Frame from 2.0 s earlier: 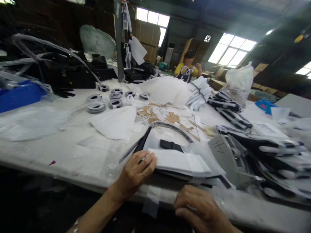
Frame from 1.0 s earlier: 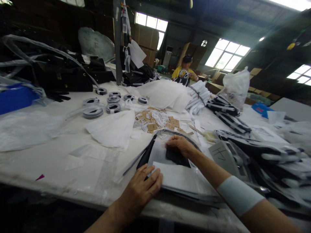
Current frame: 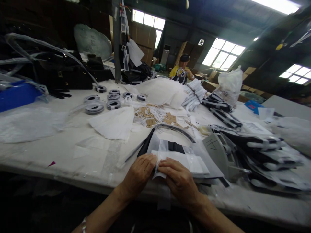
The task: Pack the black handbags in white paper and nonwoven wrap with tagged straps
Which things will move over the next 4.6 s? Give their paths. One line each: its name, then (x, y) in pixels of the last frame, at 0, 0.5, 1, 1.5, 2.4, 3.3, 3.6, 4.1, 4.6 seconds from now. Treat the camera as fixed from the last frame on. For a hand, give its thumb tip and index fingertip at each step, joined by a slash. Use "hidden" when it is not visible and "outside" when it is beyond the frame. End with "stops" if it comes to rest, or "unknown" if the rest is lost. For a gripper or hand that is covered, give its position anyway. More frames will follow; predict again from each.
translucent wrapping band: (161, 162) (162, 164) (166, 160) (167, 158) (165, 154) (165, 156) (165, 156) (157, 200) (166, 171)
left hand: (153, 167)/(159, 159) (154, 168)/(162, 162) (157, 165)/(164, 159) (157, 166)/(163, 161) (158, 170)/(163, 168) (162, 169)/(162, 167) (161, 172)/(161, 170) (161, 172)/(161, 171) (158, 173)/(164, 169)
right hand: (165, 172)/(156, 170) (170, 208)/(162, 197) (160, 206)/(150, 205) (176, 155)/(169, 149) (166, 169)/(162, 160) (168, 193)/(163, 179) (165, 203)/(155, 192) (166, 195)/(158, 199) (177, 178)/(164, 171)

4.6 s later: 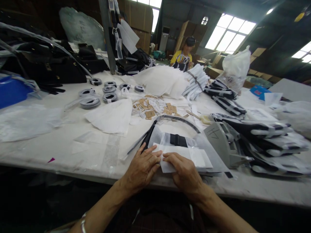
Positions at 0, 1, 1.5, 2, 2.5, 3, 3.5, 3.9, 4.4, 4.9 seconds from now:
translucent wrapping band: (166, 162) (165, 148) (165, 145) (165, 142) (165, 142) (165, 141) (165, 143) (165, 143) (165, 147) (164, 152)
piece of clear tape: hidden hidden hidden hidden hidden hidden (252, 150) (249, 165) (189, 156) (161, 148)
left hand: (158, 165)/(164, 161) (165, 153)/(168, 151) (171, 164)/(173, 155) stops
right hand: (177, 168)/(164, 162) (166, 147)/(167, 149) (183, 133)/(184, 135) (241, 146)/(238, 153) (237, 140)/(234, 143) (229, 138)/(231, 144) (249, 144)/(250, 146) (248, 168)/(254, 175) (190, 158)/(192, 161) (165, 155)/(165, 153)

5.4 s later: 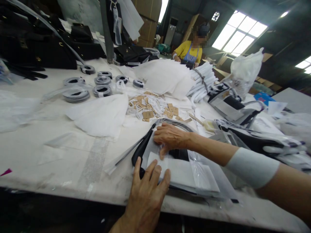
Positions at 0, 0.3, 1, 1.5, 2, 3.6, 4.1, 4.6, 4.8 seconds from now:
black handbag in white wrap: (178, 164) (178, 164) (179, 162) (181, 160) (181, 163) (176, 168) (163, 154) stops
left hand: (168, 183)/(170, 172) (167, 181)/(170, 172) (180, 190)/(185, 172) (174, 184)/(186, 170) (182, 185)/(189, 169) (142, 133)/(143, 135) (142, 123)/(143, 124) (143, 118)/(146, 117) (143, 115)/(145, 106)
right hand: (158, 159)/(161, 145) (161, 142)/(160, 122) (187, 194)/(189, 169) (197, 198)/(209, 164) (194, 196)/(204, 178) (204, 164)/(199, 157) (156, 120)/(157, 121) (157, 111)/(155, 113) (155, 104)/(155, 105)

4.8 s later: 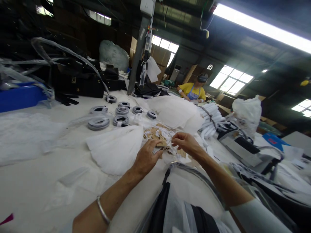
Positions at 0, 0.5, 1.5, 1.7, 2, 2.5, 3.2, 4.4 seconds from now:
black handbag in white wrap: (192, 216) (192, 216) (192, 216) (192, 216) (192, 216) (192, 216) (192, 228) (194, 230)
hang tag with string: (165, 146) (168, 129) (160, 150) (160, 154) (161, 155) (181, 174) (173, 176) (168, 170)
left hand: (161, 151)/(163, 142) (155, 142)/(153, 132) (161, 157)/(158, 158) (161, 161)/(158, 160) (160, 159)/(158, 159) (165, 175)/(170, 159) (161, 174)/(165, 171) (159, 168)/(162, 169)
right hand: (173, 141)/(172, 142) (173, 123)/(175, 123) (173, 135)/(174, 139) (174, 137)/(176, 141) (174, 147)/(177, 154) (194, 142)/(194, 149) (170, 177)/(169, 178) (181, 187)/(177, 175)

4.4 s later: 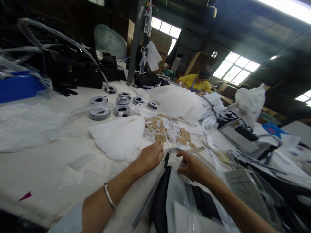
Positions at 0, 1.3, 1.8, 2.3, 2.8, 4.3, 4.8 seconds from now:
black handbag in white wrap: (192, 205) (192, 205) (190, 204) (194, 210) (186, 199) (184, 202) (184, 202)
hang tag with string: (169, 156) (164, 152) (153, 142) (154, 144) (143, 134) (147, 142) (147, 142)
coiled wrapped strap: (100, 113) (100, 113) (100, 113) (100, 113) (100, 113) (103, 98) (159, 123)
left hand: (161, 154)/(163, 155) (168, 148)/(165, 148) (151, 136)/(151, 140) (156, 139)/(160, 141) (142, 126)/(141, 126) (100, 89)/(104, 95) (157, 112)/(161, 120)
right hand: (181, 171)/(177, 160) (165, 151)/(167, 153) (162, 150)/(163, 156) (162, 152)/(161, 156) (210, 168)/(208, 168) unknown

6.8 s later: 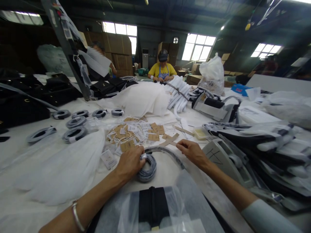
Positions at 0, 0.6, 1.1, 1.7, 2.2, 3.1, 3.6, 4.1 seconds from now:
brown paper strip: (170, 140) (164, 138) (157, 184) (149, 169) (143, 166) (147, 160) stops
left hand: (142, 159)/(143, 157) (141, 159)/(142, 153) (143, 157)/(144, 153) (140, 156)/(144, 151) (138, 157)/(143, 151) (139, 156)/(144, 151) (140, 158)/(145, 153) (140, 170)/(146, 159)
right hand: (177, 145)/(177, 149) (168, 143)/(168, 143) (146, 165)/(155, 168) (142, 164)/(150, 164) (139, 176)/(143, 165) (144, 171)/(142, 172) (145, 161)/(147, 165) (150, 157)/(150, 160)

